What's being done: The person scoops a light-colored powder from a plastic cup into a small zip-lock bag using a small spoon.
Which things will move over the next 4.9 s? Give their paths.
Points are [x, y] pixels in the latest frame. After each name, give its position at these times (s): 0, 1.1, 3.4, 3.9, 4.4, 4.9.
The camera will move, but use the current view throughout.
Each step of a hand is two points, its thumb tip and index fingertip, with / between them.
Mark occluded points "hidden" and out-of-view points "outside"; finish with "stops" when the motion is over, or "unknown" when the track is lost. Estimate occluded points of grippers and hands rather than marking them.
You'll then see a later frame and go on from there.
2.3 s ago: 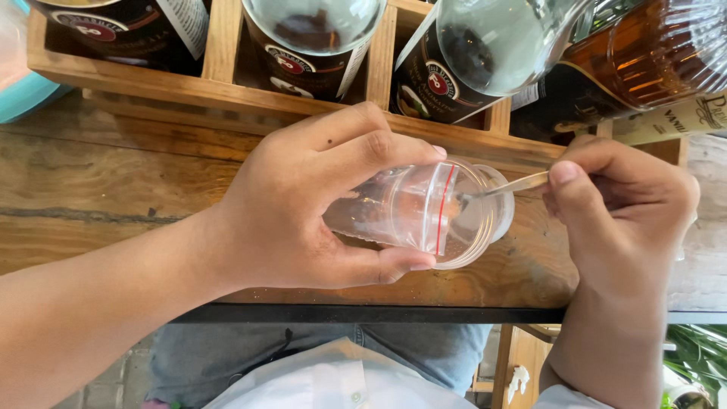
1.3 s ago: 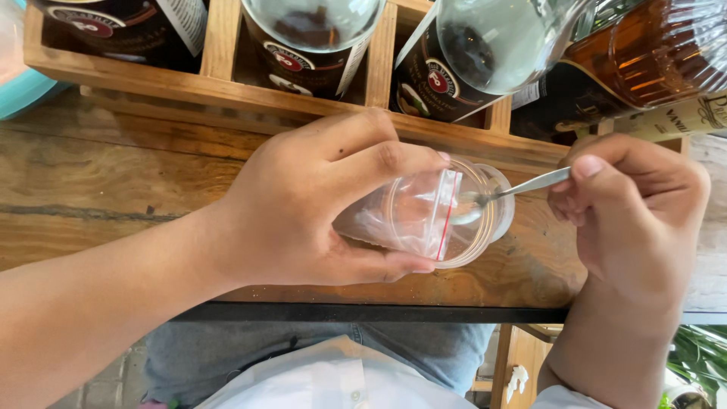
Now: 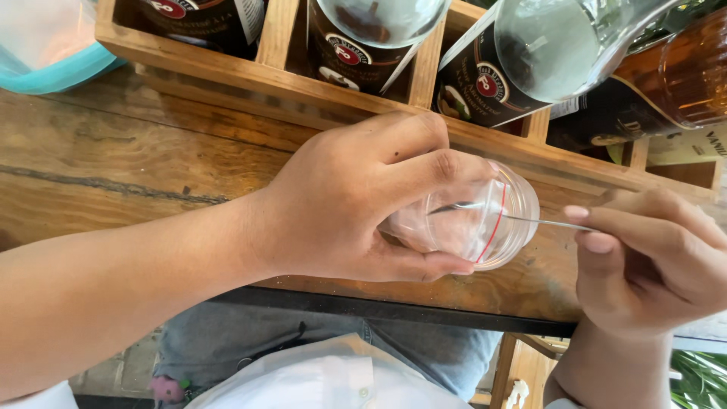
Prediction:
small metal spoon: [517, 219] [539, 216] hidden hidden [559, 195] [557, 186]
small zip-lock bag with red stripe: [449, 218] [449, 210] [479, 224] [457, 200] [459, 204] [453, 198]
left hand: [471, 264]/[481, 178] [475, 258]/[478, 166] [439, 298]/[439, 235] [448, 266]/[455, 188] [482, 267]/[493, 171] [473, 262]/[492, 159]

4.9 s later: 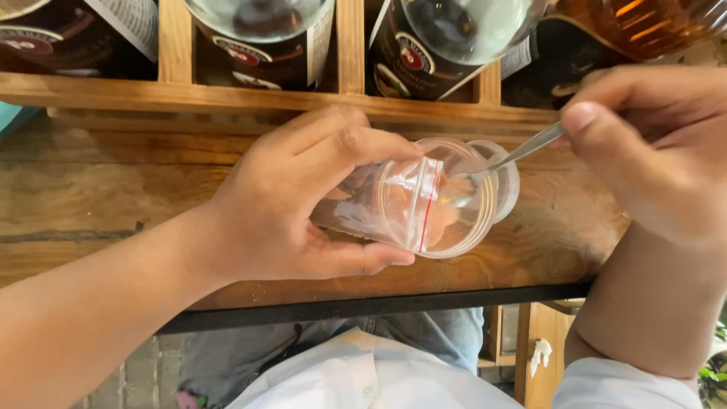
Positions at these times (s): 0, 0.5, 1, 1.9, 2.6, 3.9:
small metal spoon: [508, 159] [510, 155] [464, 194] [469, 171] [478, 182] [467, 178]
left hand: [418, 261]/[412, 157] [417, 249]/[409, 151] [419, 255]/[411, 147] [421, 252]/[408, 140] [416, 247]/[400, 140] [424, 243]/[410, 150]
right hand: [573, 103]/[564, 129] [573, 109]/[562, 146] [525, 185]/[522, 207] [540, 161]/[529, 160] [554, 175]/[534, 156] [526, 158]/[537, 199]

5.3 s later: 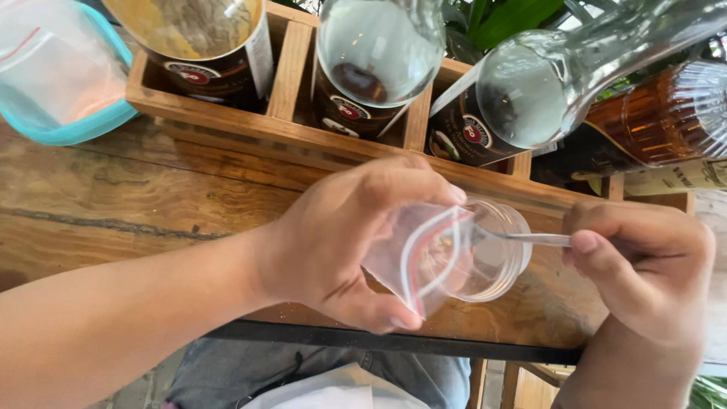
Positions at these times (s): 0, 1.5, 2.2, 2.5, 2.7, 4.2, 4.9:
small metal spoon: [511, 236] [510, 224] [515, 254] [523, 231] [531, 223] [532, 235] [502, 239]
small zip-lock bag with red stripe: [417, 252] [434, 243] [433, 243] [430, 239] [429, 237] [441, 241] [450, 254]
left hand: [409, 332]/[442, 213] [456, 299]/[465, 203] [461, 292]/[465, 205] [457, 294]/[459, 200] [457, 293]/[458, 201] [470, 294]/[468, 203] [474, 303]/[477, 218]
right hand: [579, 235]/[577, 266] [578, 232]/[564, 220] [566, 229]/[563, 256] [583, 203]/[575, 227] [593, 196]/[587, 222] [597, 211]/[579, 228] [570, 230]/[560, 249]

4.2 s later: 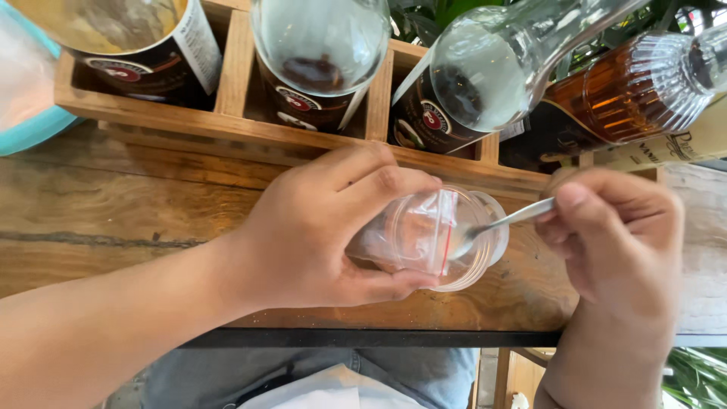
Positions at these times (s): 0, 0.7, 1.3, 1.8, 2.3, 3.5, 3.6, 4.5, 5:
small metal spoon: [504, 220] [473, 226] [472, 224] [475, 231] [481, 230] [550, 200] [519, 212] [473, 249] [516, 220]
small zip-lock bag with red stripe: [406, 232] [415, 245] [409, 240] [407, 238] [410, 240] [401, 235] [379, 231] [402, 234] [393, 229]
left hand: [438, 285]/[429, 191] [442, 294]/[439, 206] [441, 290]/[433, 200] [438, 284]/[431, 199] [435, 283]/[430, 203] [427, 283]/[426, 195] [415, 289]/[413, 182] [428, 288]/[432, 196] [423, 279]/[423, 191]
right hand: [566, 192]/[550, 211] [539, 213]/[531, 232] [531, 228]/[525, 217] [540, 233]/[533, 222] [551, 237]/[544, 218] [649, 214]/[628, 213] [582, 212]/[582, 221] [504, 231]/[506, 244] [575, 172]/[565, 209]

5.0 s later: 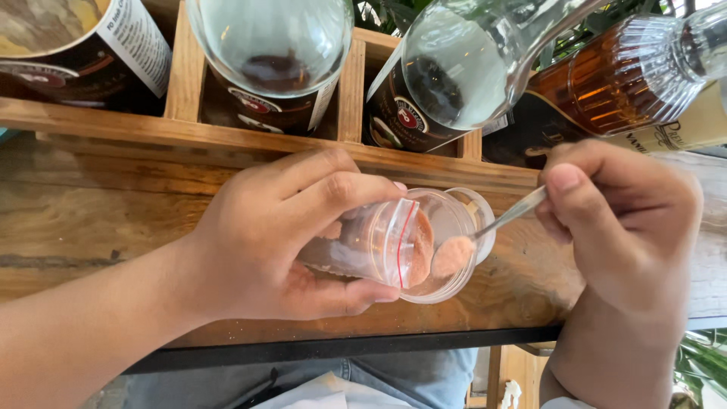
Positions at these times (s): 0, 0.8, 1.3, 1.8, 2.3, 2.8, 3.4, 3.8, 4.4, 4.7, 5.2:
small metal spoon: [498, 222] [487, 204] [489, 208] [443, 241] [452, 228] [488, 232] [434, 248] [472, 236] [486, 208] [477, 206] [494, 207]
small zip-lock bag with red stripe: [363, 241] [364, 247] [367, 247] [376, 251] [373, 252] [372, 246] [376, 239] [374, 235] [368, 242] stops
left hand: [399, 293]/[394, 198] [400, 292]/[398, 207] [404, 292]/[400, 205] [410, 299]/[405, 211] [408, 301]/[401, 213] [407, 289]/[396, 205] [408, 281]/[409, 191] [400, 272]/[408, 189] [399, 287]/[400, 197] [400, 299]/[398, 194] [397, 301]/[396, 193]
right hand: [556, 170]/[548, 208] [555, 161]/[544, 192] [557, 159]/[541, 182] [503, 232]/[500, 253] [529, 233]/[523, 212] [570, 239]/[556, 217] [462, 245]/[451, 237] [527, 200]/[516, 219] [551, 164]/[548, 204] [541, 165]/[540, 189] [568, 166]/[557, 204]

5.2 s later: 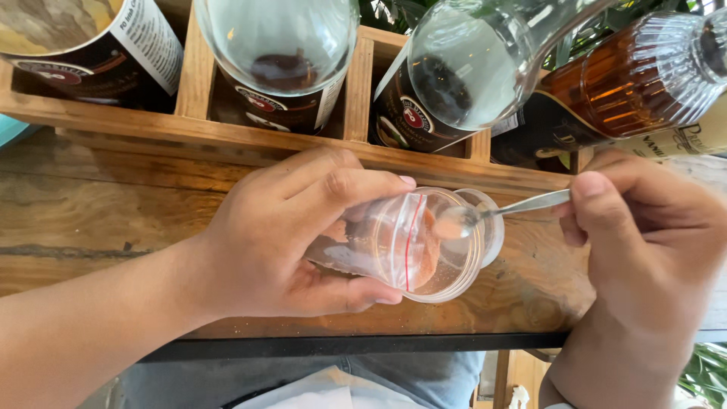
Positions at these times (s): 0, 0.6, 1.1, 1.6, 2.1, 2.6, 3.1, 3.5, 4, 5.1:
small metal spoon: [503, 210] [509, 206] [463, 220] [461, 229] [543, 244] [457, 271] [490, 210] [496, 207] [507, 210] [451, 225]
small zip-lock bag with red stripe: [369, 240] [374, 238] [382, 242] [385, 241] [385, 238] [379, 238] [375, 237] [377, 242] [377, 244] [378, 248]
left hand: [400, 301]/[402, 194] [408, 289]/[406, 196] [418, 292]/[416, 192] [414, 294]/[417, 196] [411, 285]/[416, 197] [413, 288]/[415, 197] [405, 281]/[407, 198] [405, 284]/[407, 204] [409, 288]/[415, 203] [411, 294]/[412, 200]
right hand: [581, 170]/[569, 208] [590, 169]/[576, 193] [526, 216]/[517, 236] [535, 238]/[527, 221] [658, 258]/[627, 264] [495, 264]/[513, 281] [565, 178]/[550, 207] [569, 174]/[551, 201] [583, 171]/[562, 202] [512, 231]/[503, 222]

